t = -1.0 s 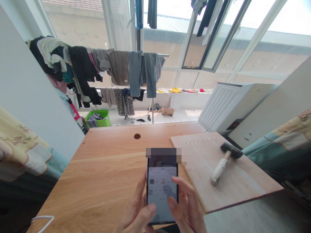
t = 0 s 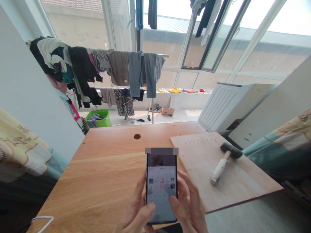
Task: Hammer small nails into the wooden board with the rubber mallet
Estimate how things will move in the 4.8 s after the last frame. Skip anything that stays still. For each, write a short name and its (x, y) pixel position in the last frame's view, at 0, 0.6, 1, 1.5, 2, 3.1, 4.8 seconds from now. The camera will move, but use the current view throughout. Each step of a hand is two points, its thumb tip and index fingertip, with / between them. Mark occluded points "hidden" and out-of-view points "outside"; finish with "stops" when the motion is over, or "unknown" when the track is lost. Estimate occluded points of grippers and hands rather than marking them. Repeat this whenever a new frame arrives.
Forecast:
black smartphone: (162, 187) (162, 187) (163, 188) (164, 189) (170, 193) (158, 183) (160, 182)
left hand: (148, 201)/(148, 170) (147, 200)/(146, 171) (148, 200)/(148, 172) (152, 207)/(149, 173) unknown
right hand: (174, 194)/(176, 173) (176, 190)/(174, 167) (172, 193)/(172, 171) (170, 195)/(169, 176) (170, 195)/(176, 178) (172, 197)/(174, 172) (180, 205)/(175, 183)

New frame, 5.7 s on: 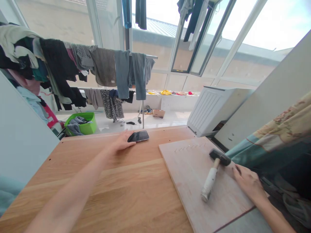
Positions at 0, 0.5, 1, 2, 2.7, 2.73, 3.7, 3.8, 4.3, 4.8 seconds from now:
pale wooden board: (204, 180) (203, 181) (160, 190) (141, 192) (141, 192) (141, 192) (143, 194) (142, 194) (87, 204) (103, 203)
left hand: (135, 142)/(135, 132) (159, 152)/(161, 147) (118, 168)/(120, 159) (122, 161)/(125, 158) (131, 157)/(134, 155) (131, 157)/(135, 155) (89, 217)/(96, 200) (85, 221)/(92, 202) outside/(7, 225) outside/(39, 231)
right hand: (232, 167)/(232, 164) (227, 166)/(229, 163) (200, 180)/(197, 178) (148, 153)/(147, 149) (136, 156)/(136, 151) (136, 156)/(135, 150) (184, 174)/(180, 167) (182, 177)/(179, 168) (135, 197)/(133, 183) (150, 197)/(149, 183)

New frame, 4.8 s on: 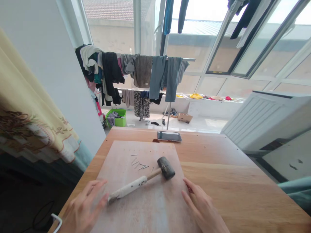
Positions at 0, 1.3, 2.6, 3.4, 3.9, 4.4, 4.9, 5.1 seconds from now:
pale wooden board: (142, 183) (168, 184) stops
rubber mallet with white handle: (144, 179) (223, 201) (223, 201) (218, 179) (219, 181) (214, 180) (216, 181) (217, 181)
left hand: (106, 193)/(107, 183) (187, 182)/(190, 179) (193, 157)/(197, 158) (192, 158)/(197, 158) (192, 159)/(195, 153) (192, 159)/(197, 154) (191, 160)/(194, 154) (185, 173)/(186, 167)
right hand: (185, 191)/(182, 180) (213, 197)/(211, 186) (212, 196)/(209, 187) (208, 164)/(208, 172) (211, 168)/(205, 171) (206, 169)/(200, 170) (208, 169)/(201, 168) (209, 168)/(203, 168)

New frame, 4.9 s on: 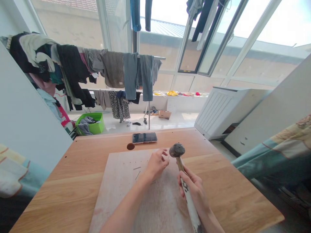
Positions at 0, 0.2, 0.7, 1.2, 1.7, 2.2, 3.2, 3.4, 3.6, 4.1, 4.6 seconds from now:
rubber mallet with white handle: (184, 183) (185, 183) (184, 183) (184, 183) (178, 184) (176, 185) (178, 185) stops
small metal nail: hidden (151, 184) (157, 168) (161, 155) (160, 155) (159, 155) (161, 159) (161, 159) (161, 159) (161, 159) hidden
left hand: (166, 161)/(169, 154) (159, 178)/(160, 171) (157, 176)/(159, 176) (161, 156)/(163, 157) (161, 159)/(164, 153) (160, 159)/(164, 153) (135, 167)/(140, 168) (143, 163)/(149, 163) (148, 160)/(155, 160) (150, 160)/(157, 159) (154, 160)/(156, 155)
right hand: (178, 170)/(174, 169) (180, 169)/(176, 168) (178, 170)/(175, 172) (178, 170)/(175, 171) (173, 173)/(170, 179) (171, 173)/(169, 181) (173, 174)/(172, 182) stops

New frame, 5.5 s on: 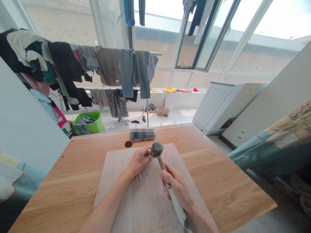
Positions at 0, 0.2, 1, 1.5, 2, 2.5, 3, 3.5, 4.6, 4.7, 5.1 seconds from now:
rubber mallet with white handle: (168, 182) (169, 180) (166, 180) (166, 179) (160, 182) (164, 182) (175, 193) (181, 195) (173, 188) (170, 186) (159, 178)
small metal nail: hidden hidden (148, 149) (146, 153) (145, 155) (146, 153) (145, 155) stops
small metal nail: (145, 174) (145, 174) (145, 174) (145, 174) (145, 174) (145, 174) (145, 174) (140, 160) (139, 153) (139, 153) (139, 156)
left hand: (151, 157)/(154, 152) (148, 165)/(149, 162) (146, 152)/(150, 149) (145, 155)/(148, 154) (143, 157)/(146, 155) (143, 157)/(148, 150) (146, 164)/(144, 162) (139, 164)/(139, 165) (138, 157)/(141, 153) (138, 157)/(141, 151) (138, 157)/(141, 145)
right hand: (161, 169)/(160, 174) (163, 167)/(163, 175) (160, 167)/(160, 176) (160, 167)/(158, 172) (155, 171)/(150, 170) (157, 168)/(155, 171) (163, 178)/(164, 178) (168, 184)/(168, 184) (160, 176)/(164, 184) (156, 171)/(158, 179) (147, 160)/(148, 168)

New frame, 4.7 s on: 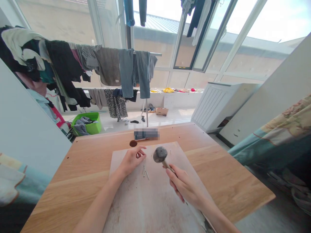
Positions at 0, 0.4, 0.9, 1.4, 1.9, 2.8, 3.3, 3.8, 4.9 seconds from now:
rubber mallet with white handle: (179, 182) (170, 174) (175, 185) (177, 189) (177, 188) (173, 186) (172, 185) hidden (174, 190)
small metal nail: hidden hidden hidden hidden (136, 151) (140, 154) (140, 155) (140, 157) (139, 158)
small metal nail: hidden hidden hidden hidden (139, 171) (139, 171) (139, 171) (139, 171) (132, 153)
left hand: (145, 156)/(147, 150) (145, 156)/(147, 144) (145, 157)/(146, 147) (140, 175)/(139, 173) (136, 155)/(135, 156) (140, 157)/(140, 156) (139, 159)/(142, 153) (139, 159)/(143, 148) (127, 161)/(131, 161)
right hand: (164, 168)/(167, 176) (157, 158)/(157, 165) (163, 171)/(163, 178) (163, 176)/(164, 183) (164, 176)/(163, 179) (159, 174)/(164, 182) (158, 171)/(160, 180) unknown

